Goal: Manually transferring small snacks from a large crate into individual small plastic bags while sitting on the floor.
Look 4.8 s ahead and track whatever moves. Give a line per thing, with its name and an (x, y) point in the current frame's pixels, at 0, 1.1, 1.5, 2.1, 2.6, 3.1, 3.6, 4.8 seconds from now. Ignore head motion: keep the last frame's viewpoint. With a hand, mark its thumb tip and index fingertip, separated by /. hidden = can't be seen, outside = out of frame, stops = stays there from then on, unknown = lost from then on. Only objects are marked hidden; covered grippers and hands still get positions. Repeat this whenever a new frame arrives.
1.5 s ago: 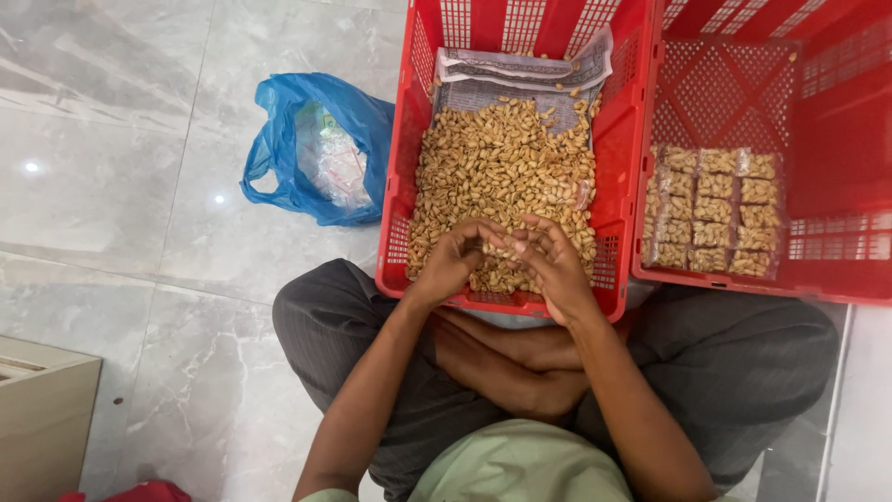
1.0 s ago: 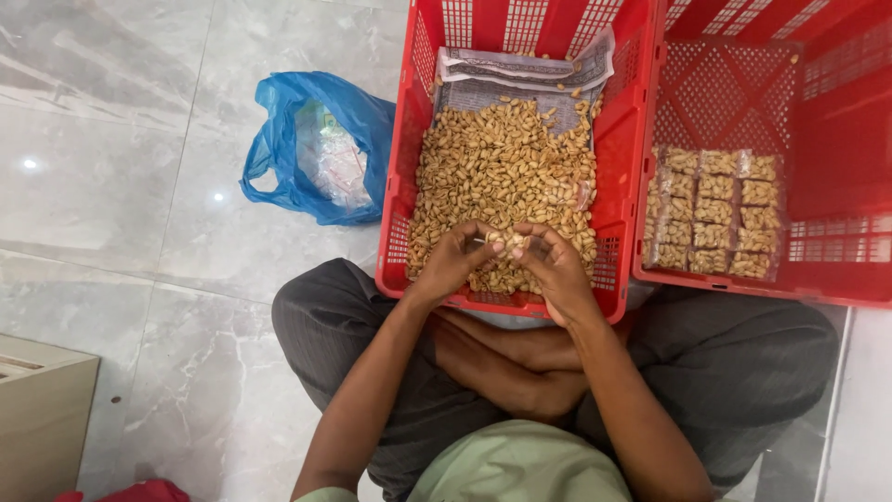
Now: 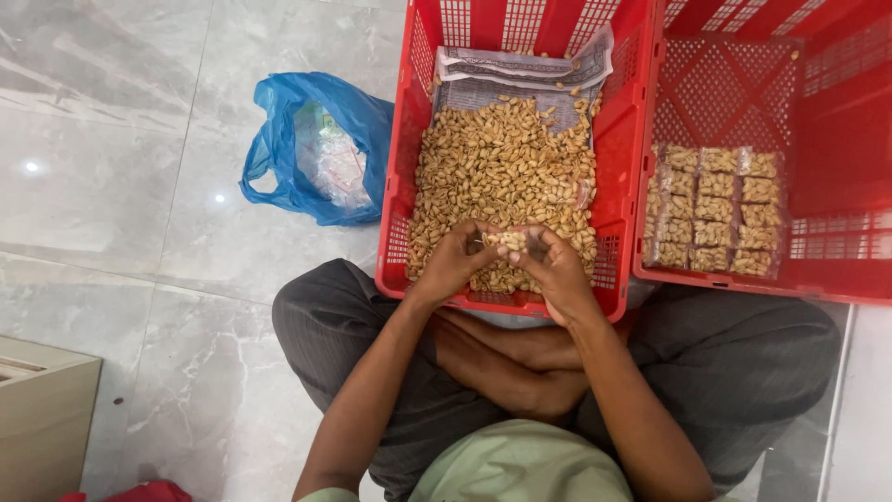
left hand: (504, 253)/(500, 232) (504, 248)/(502, 232) (501, 242)/(501, 215) (507, 253)/(507, 234) (504, 254)/(503, 232) (498, 234)/(502, 217) (505, 250)/(500, 229) (505, 251)/(504, 234)
right hand: (507, 257)/(513, 230) (518, 244)/(517, 230) (517, 249)/(521, 222) (511, 255)/(517, 228) (519, 251)/(521, 228) (514, 253)/(517, 237) (515, 258)/(518, 226) (511, 254)/(520, 246)

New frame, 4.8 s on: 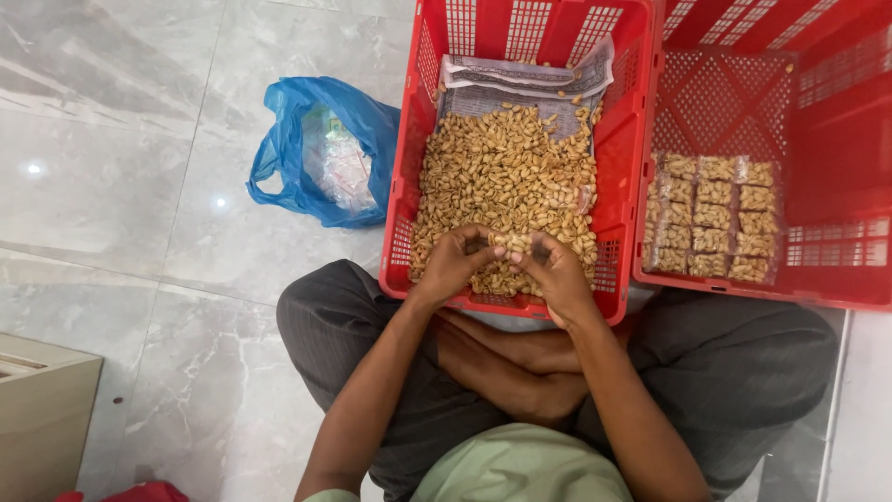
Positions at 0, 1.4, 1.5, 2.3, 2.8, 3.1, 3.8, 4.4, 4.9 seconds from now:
right hand: (512, 256)/(520, 249) (505, 259)/(510, 248) (507, 257)/(514, 253) (512, 259)/(518, 235) (519, 251)/(519, 232) (521, 253)/(529, 219) (527, 243)/(523, 225) (518, 253)/(519, 243) (519, 254)/(523, 225)

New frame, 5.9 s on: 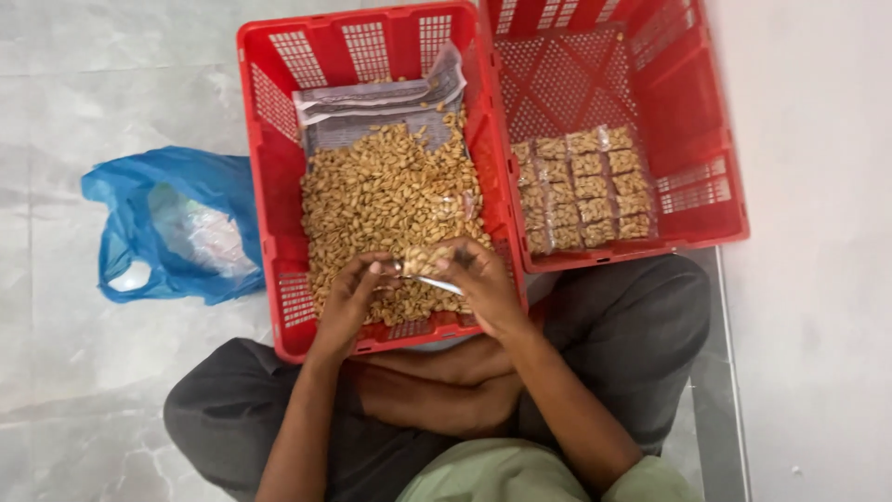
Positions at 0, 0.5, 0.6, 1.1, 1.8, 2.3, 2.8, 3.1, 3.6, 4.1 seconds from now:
small clear packet of peanuts: (422, 261) (563, 151) (549, 144) (521, 140) (525, 141) hidden hidden hidden hidden hidden
metal spoon: (429, 282) (429, 282) (429, 282) (429, 282) (429, 282) (406, 280) (403, 297) (415, 298) stops
small clear plastic bag: hidden hidden hidden hidden hidden hidden hidden (269, 274) (399, 292) (409, 289)
left hand: (378, 265)/(390, 255) (388, 265)/(395, 256) (389, 264)/(396, 254) (391, 260)/(400, 252) (386, 273)/(390, 264) (218, 252)/(248, 260) (214, 258)/(214, 264) (260, 269)/(265, 258) (389, 298)/(393, 289) (403, 292)/(398, 286)
right hand: (434, 261)/(435, 247) (567, 153)/(570, 139) (556, 148)/(556, 132) (529, 141)/(522, 135) (488, 212)/(499, 223) (441, 313)/(429, 304) (444, 320)/(432, 309) (431, 292)/(422, 287) (411, 291)/(404, 282) (413, 286)/(419, 284)

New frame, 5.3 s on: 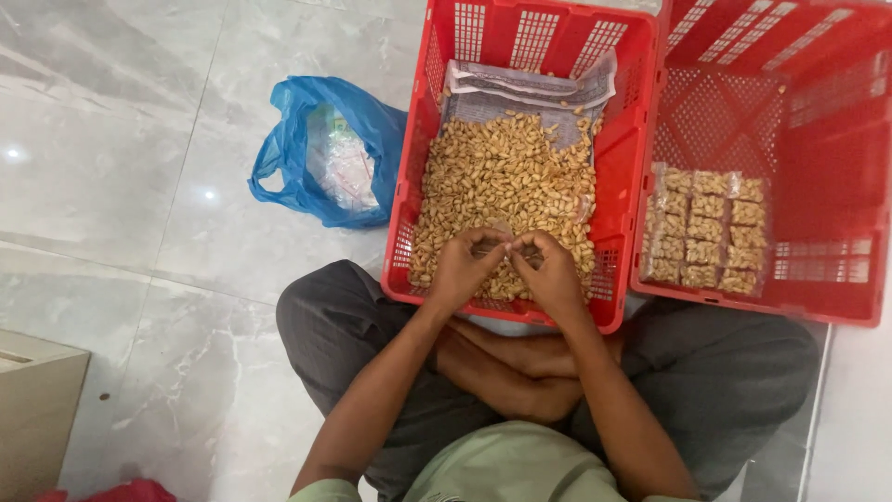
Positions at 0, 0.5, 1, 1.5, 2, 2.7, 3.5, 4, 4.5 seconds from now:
small clear plastic bag: (505, 236) (506, 234) (503, 234) (507, 242) (507, 246) (499, 246) (499, 249) (492, 242) (484, 228)
left hand: (506, 249)/(507, 238) (504, 242)/(506, 234) (501, 247)/(505, 235) (505, 252)/(505, 243) (502, 252)/(496, 248) (491, 262)/(511, 220) (506, 266)/(509, 229) (501, 253)/(498, 226) (506, 242)/(493, 211)
right hand: (512, 255)/(513, 249) (512, 252)/(512, 246) (511, 251)/(514, 244) (511, 248)/(511, 244) (517, 247)/(521, 240) (521, 253)/(506, 244) (519, 251)/(508, 245) (531, 237)/(512, 226) (524, 278)/(528, 268)

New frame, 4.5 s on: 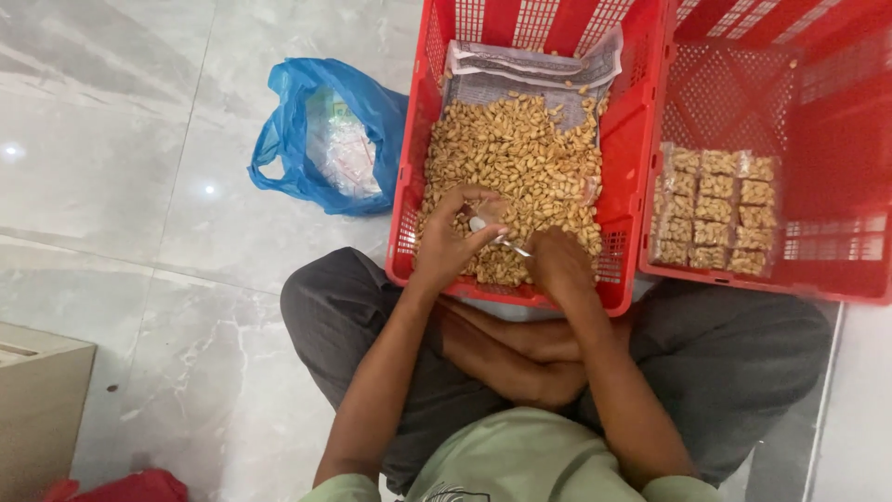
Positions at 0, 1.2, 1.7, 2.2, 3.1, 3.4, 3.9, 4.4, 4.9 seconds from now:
metal spoon: (505, 241) (540, 246) (561, 213) (545, 212) (535, 261) (567, 213) (569, 194) (587, 234) (566, 236)
small clear plastic bag: (485, 213) (488, 218) (496, 221) (498, 219) (492, 215) (492, 214) (498, 217) (506, 232) (510, 241)
left hand: (507, 227)/(494, 196) (511, 226)/(499, 197) (516, 236)/(506, 206) (517, 236)/(501, 207) (516, 224)/(504, 195) (517, 224)/(501, 194) (522, 231)/(505, 200) (527, 248)/(521, 215) (530, 253)/(527, 228)
right hand: (528, 265)/(531, 255) (568, 261)/(551, 248) (585, 237)/(578, 218) (581, 236)/(569, 225) (564, 274)/(549, 265) (591, 245)/(583, 224) (590, 227)/(580, 202) (556, 230)/(559, 232) (534, 237)/(534, 238)

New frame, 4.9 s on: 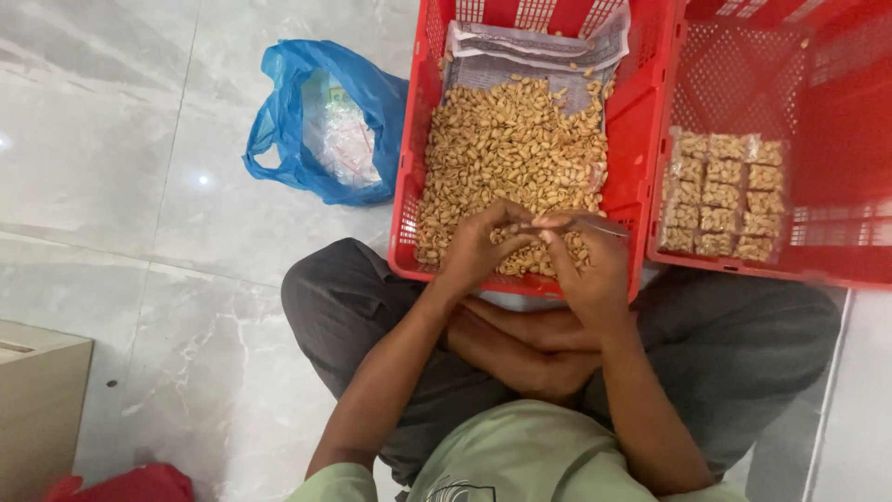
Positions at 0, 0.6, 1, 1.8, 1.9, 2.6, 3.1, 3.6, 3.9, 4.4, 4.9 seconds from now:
metal spoon: (574, 226) (572, 227) (563, 231) (527, 248) (526, 250) (566, 205) (622, 199) (578, 223) (560, 223) (549, 209) (537, 254)
small clear plastic bag: (514, 231) (515, 233) (519, 230) (482, 203) (481, 203) (498, 206) (503, 208) (515, 222) (516, 226) (488, 200) (481, 203)
left hand: (535, 243)/(533, 217) (537, 246)/(538, 217) (538, 245)/(543, 207) (510, 206)/(496, 179) (506, 204)/(496, 178) (513, 215)/(507, 187) (519, 220)/(520, 191) (531, 234)/(537, 198) (536, 242)/(540, 207) (498, 195)/(503, 175) (507, 207)/(496, 187)
right hand: (541, 228)/(541, 228) (541, 231)/(545, 233) (540, 232)/(537, 227) (550, 253)/(540, 255) (551, 256)/(542, 256) (590, 233)/(575, 216) (615, 209)/(601, 200) (553, 220)/(552, 222) (537, 229)/(538, 223) (579, 232)/(569, 223) (569, 261)/(561, 258)

